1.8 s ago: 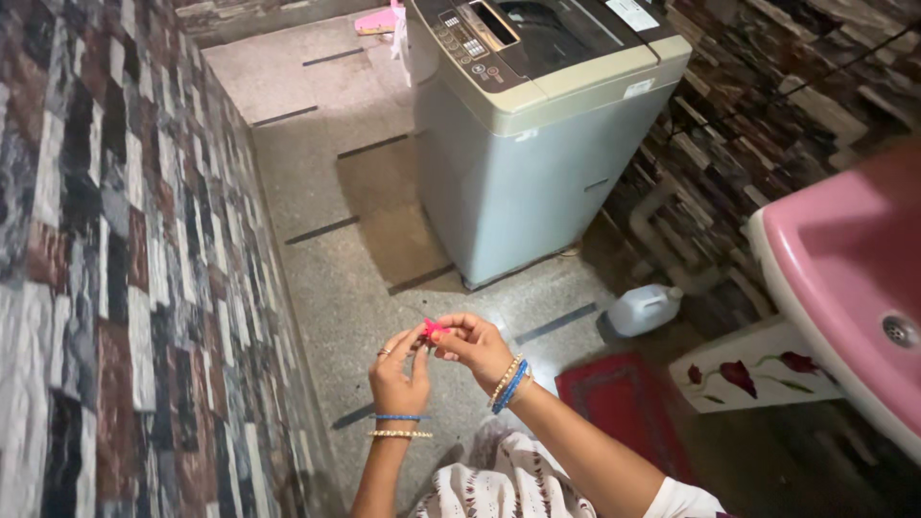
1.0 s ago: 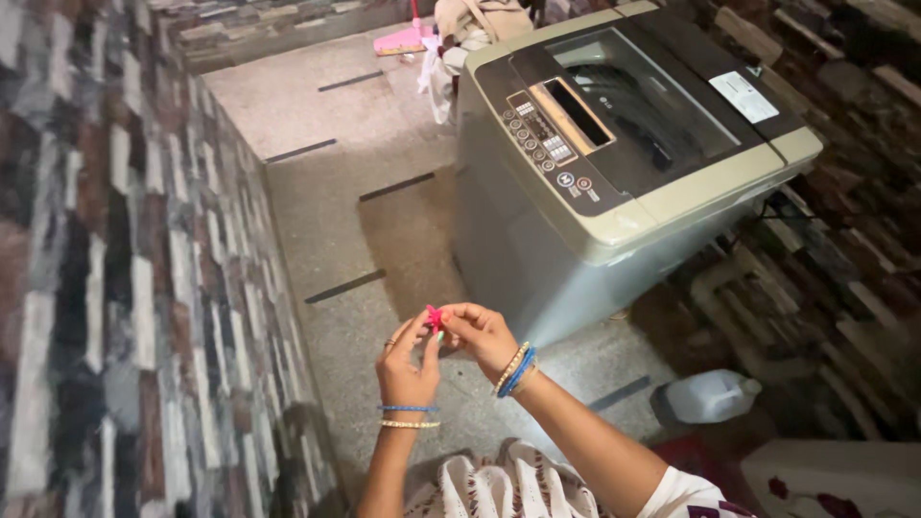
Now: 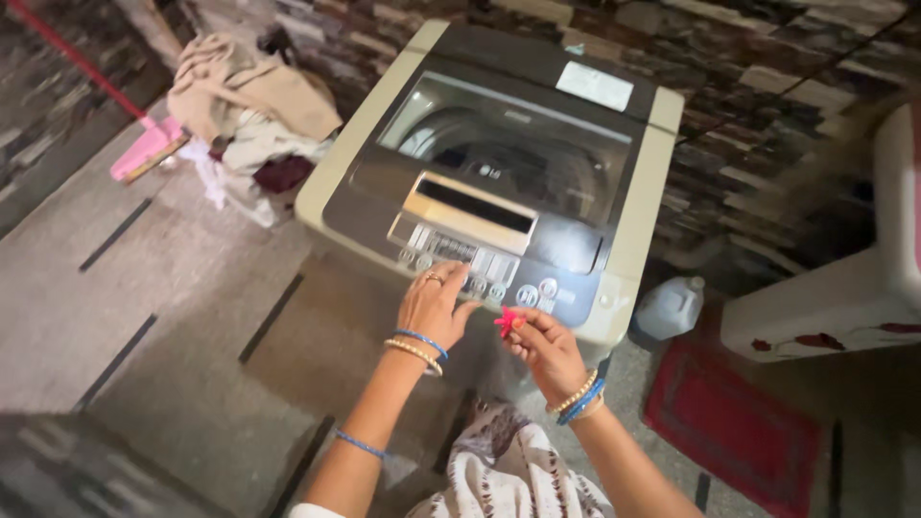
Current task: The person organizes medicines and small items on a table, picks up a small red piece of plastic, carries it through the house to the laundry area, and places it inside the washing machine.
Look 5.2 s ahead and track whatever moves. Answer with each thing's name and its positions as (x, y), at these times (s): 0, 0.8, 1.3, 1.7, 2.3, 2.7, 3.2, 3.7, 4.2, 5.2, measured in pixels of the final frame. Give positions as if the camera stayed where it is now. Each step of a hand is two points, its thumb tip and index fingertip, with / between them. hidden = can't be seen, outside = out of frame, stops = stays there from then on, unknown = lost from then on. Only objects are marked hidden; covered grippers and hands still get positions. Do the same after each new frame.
small red plastic piece: (507, 321) (534, 273) (553, 230) hidden hidden hidden hidden hidden hidden hidden
washing machine lid with glass window: (497, 165) (491, 161) (504, 120) (501, 130) (496, 171) (500, 163) (500, 163) (500, 163) (500, 163) hidden
left hand: (475, 304)/(466, 267) (478, 273)/(480, 219) (490, 165)/(498, 141) (483, 180)/(491, 161) (485, 245)/(478, 232) (497, 250)/(506, 222) (527, 297)/(558, 275) (671, 386)/(691, 381) outside outside
right hand: (523, 322)/(512, 313) (548, 276)/(539, 264) (550, 249)/(563, 226) (562, 267)/(563, 255) (565, 280)/(558, 276) (524, 253)/(526, 252) (536, 291)/(545, 284) (673, 388)/(679, 383) outside outside

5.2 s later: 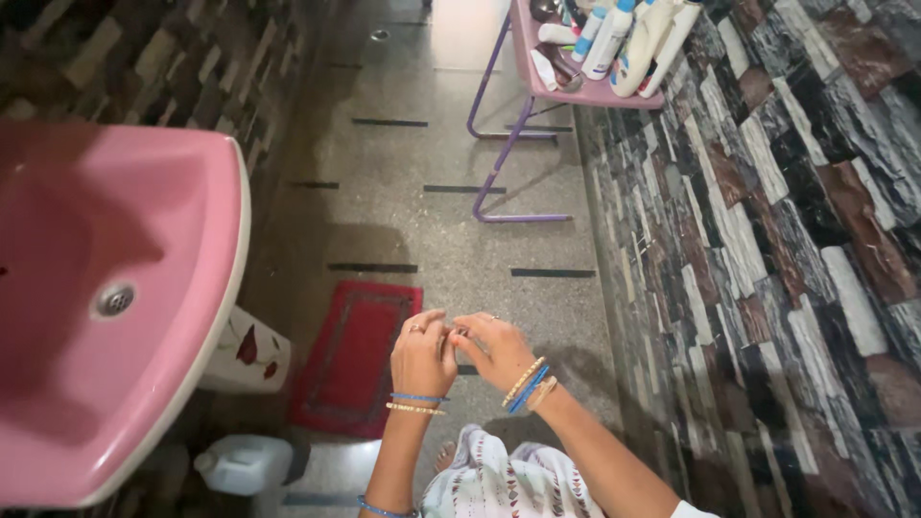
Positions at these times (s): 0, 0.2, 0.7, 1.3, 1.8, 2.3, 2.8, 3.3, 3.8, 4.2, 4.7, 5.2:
left hand: (449, 339)/(446, 329) (442, 314)/(432, 317) (431, 218)/(422, 194) (451, 125)/(443, 109) (426, 49)/(418, 32) (409, 26)/(407, 11) outside outside outside outside outside outside
right hand: (456, 340)/(458, 323) (446, 312)/(448, 300) (435, 199)/(437, 192) (455, 112)/(457, 110) (434, 54)/(441, 52) outside outside outside outside outside outside outside

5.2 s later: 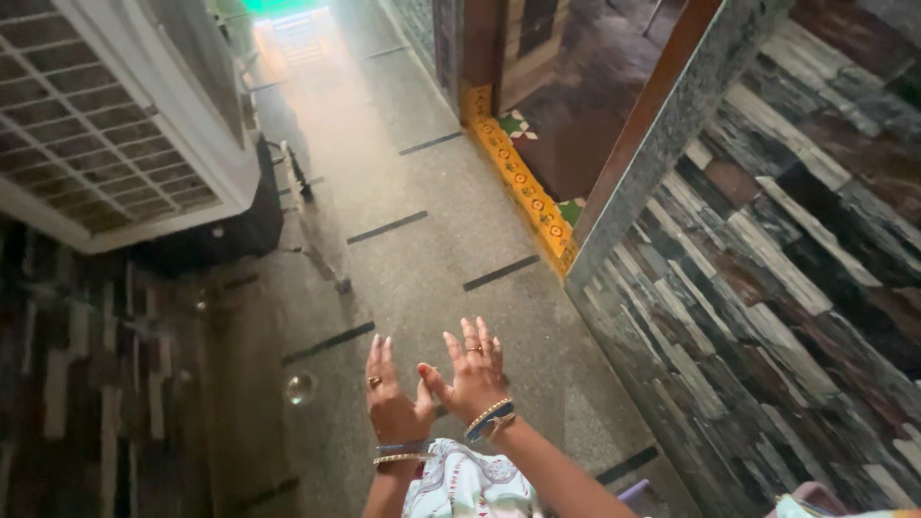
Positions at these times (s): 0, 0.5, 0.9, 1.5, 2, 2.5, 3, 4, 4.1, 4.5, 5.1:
left hand: (421, 376)/(386, 340) (375, 250)/(346, 211) (384, 197)/(366, 166) (447, 105)/(424, 84) (463, 52)/(443, 34) (472, 24)/(456, 8) outside outside outside outside outside
right hand: (423, 372)/(450, 333) (379, 249)/(407, 231) (386, 195)/(412, 185) (456, 102)/(472, 92) (465, 49)/(485, 29) (471, 30)/(496, 3) outside outside outside outside outside

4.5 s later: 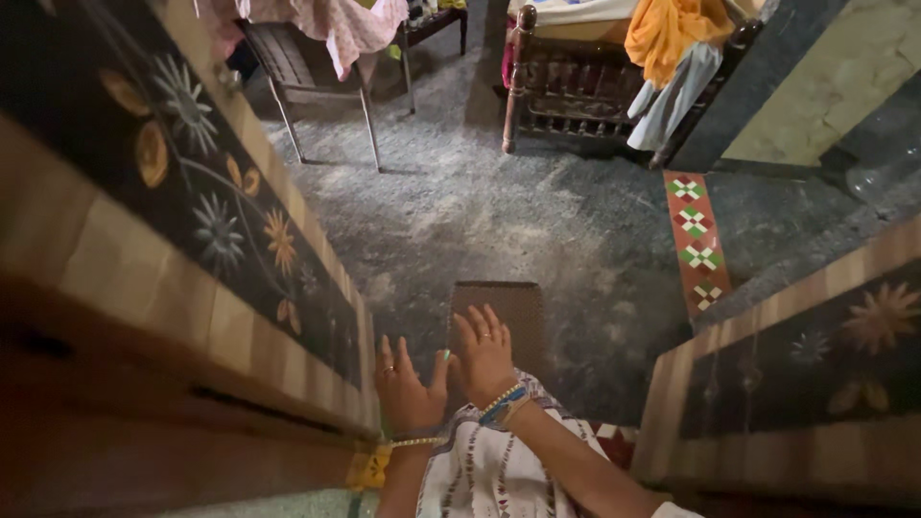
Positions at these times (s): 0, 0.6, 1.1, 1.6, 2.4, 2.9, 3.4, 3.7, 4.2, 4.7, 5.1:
left hand: (443, 354)/(399, 338) (473, 222)/(439, 213) (514, 170)/(484, 160) (509, 130)/(485, 123) (453, 76)/(433, 68) (453, 42)/(433, 37) (476, 23)/(457, 19) (471, 14)/(453, 10) outside outside outside
right hand: (452, 359)/(458, 314) (474, 241)/(480, 208) (513, 187)/(519, 162) (508, 142)/(518, 124) (454, 86)/(465, 71) (455, 50)/(462, 34) (477, 30)/(484, 17) (473, 23)/(479, 12) outside outside outside

